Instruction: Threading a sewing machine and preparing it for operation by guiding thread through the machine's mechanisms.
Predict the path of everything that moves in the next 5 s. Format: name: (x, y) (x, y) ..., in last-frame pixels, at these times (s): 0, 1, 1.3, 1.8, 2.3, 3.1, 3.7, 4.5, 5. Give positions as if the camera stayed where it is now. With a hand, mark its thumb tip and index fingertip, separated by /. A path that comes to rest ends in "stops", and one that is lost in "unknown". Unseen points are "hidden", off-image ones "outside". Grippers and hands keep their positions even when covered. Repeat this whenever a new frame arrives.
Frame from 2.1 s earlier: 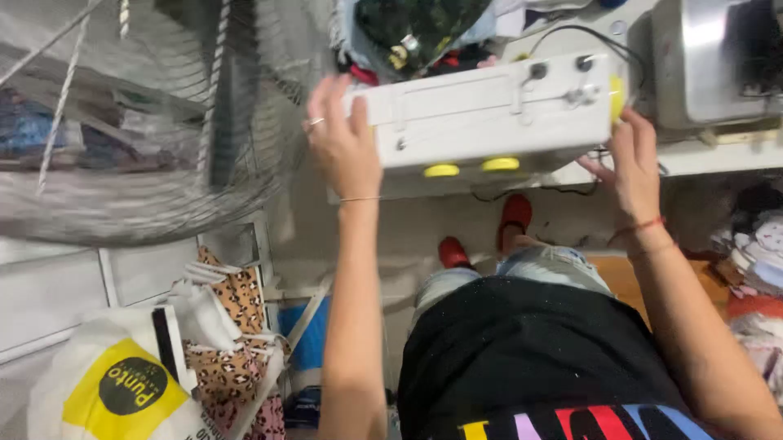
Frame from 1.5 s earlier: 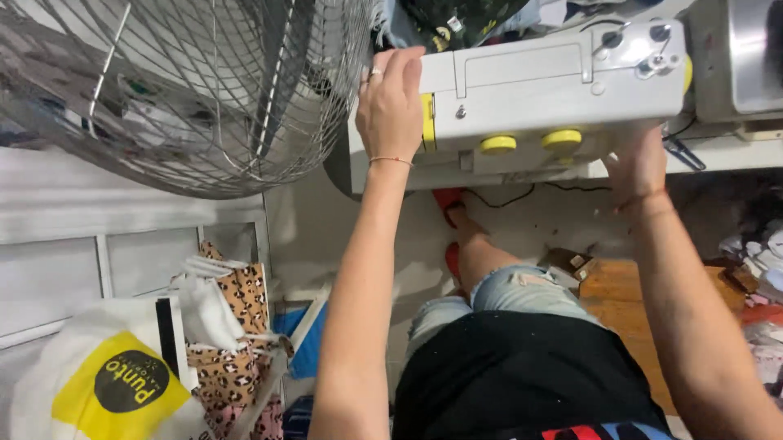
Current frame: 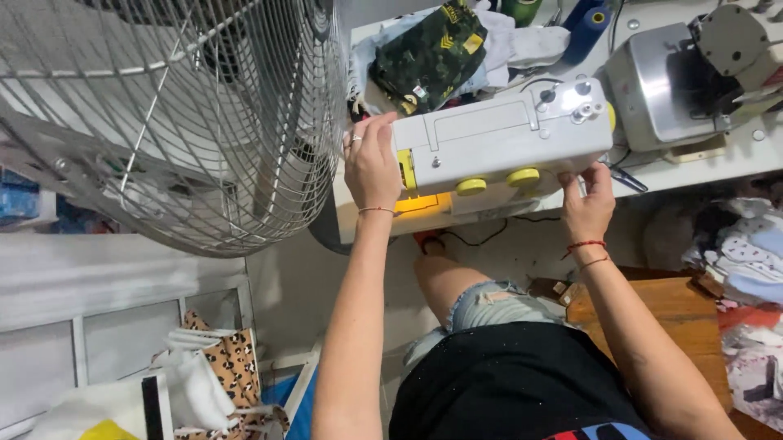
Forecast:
right hand: (564, 172)/(580, 163) (566, 170)/(588, 158) (643, 136)/(632, 108) (657, 108)/(610, 93) (657, 110)/(609, 92) (573, 157)/(576, 157) stops

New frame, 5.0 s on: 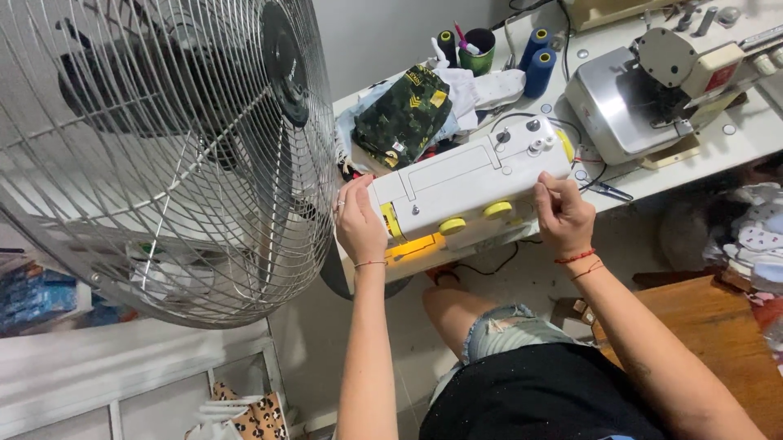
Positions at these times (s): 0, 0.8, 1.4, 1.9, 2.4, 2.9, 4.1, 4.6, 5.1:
left hand: (361, 187)/(370, 179) (358, 189)/(369, 182) (360, 189)/(371, 180) (358, 187)/(371, 180) (359, 187)/(370, 181) (359, 188)/(370, 181) (363, 192)/(370, 182) (385, 212)/(383, 200) (514, 237)/(492, 198)

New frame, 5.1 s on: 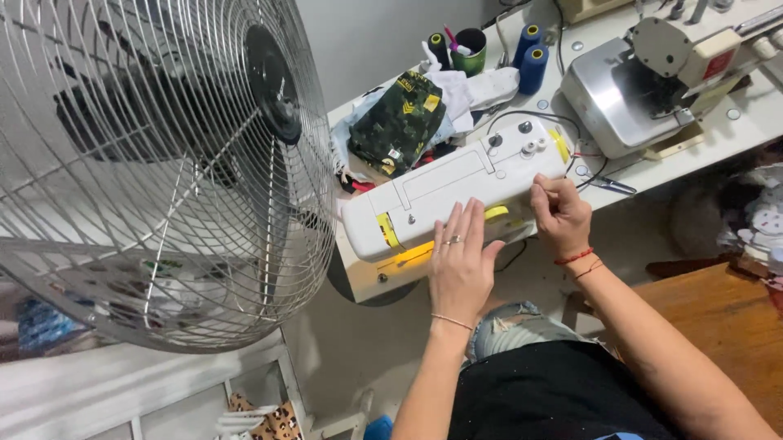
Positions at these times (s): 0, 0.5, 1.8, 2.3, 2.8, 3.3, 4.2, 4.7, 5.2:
right hand: (535, 186)/(538, 185) (562, 172)/(553, 171) (536, 189)/(536, 180) stops

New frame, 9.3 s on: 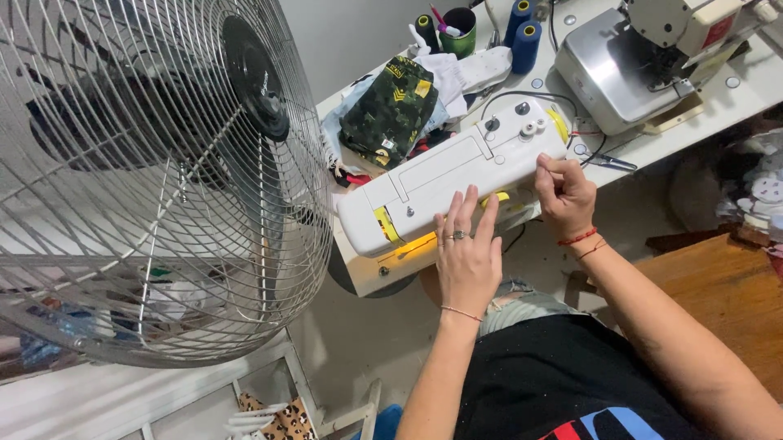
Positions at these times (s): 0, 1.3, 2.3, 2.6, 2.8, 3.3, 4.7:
left hand: (499, 239)/(496, 196) (498, 238)/(496, 196) (498, 239)/(495, 196) (498, 238)/(496, 196) (499, 239)/(496, 196) (502, 234)/(496, 196) (544, 133)/(535, 106)
right hand: (541, 167)/(539, 162) (542, 169)/(540, 164) (540, 169)/(540, 163) (540, 170)/(540, 162) (541, 170)/(540, 164) (542, 172)/(541, 164) (551, 91)/(553, 99)

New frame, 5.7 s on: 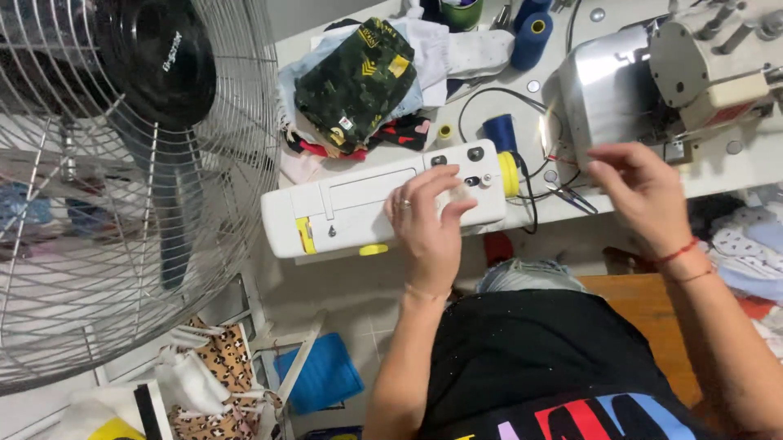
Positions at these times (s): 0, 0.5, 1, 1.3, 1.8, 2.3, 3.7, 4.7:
thin dark sewing thread: (403, 230) (372, 255) (358, 216) (301, 262) (344, 223) (323, 248) (295, 274) (309, 281)
left hand: (469, 191)/(455, 183) (298, 286)/(299, 282) (265, 219)/(259, 231) (293, 294)/(307, 307) (349, 232)/(354, 246) (311, 265)/(313, 262) (288, 290)/(298, 295) (312, 303)/(312, 305)
right hand: (591, 168)/(589, 155) (440, 258)/(431, 242) (376, 266)/(351, 230) (374, 262)/(350, 227) (372, 266)/(344, 231) (373, 267)/(346, 229) (500, 190)/(499, 161) (299, 248)/(301, 253)

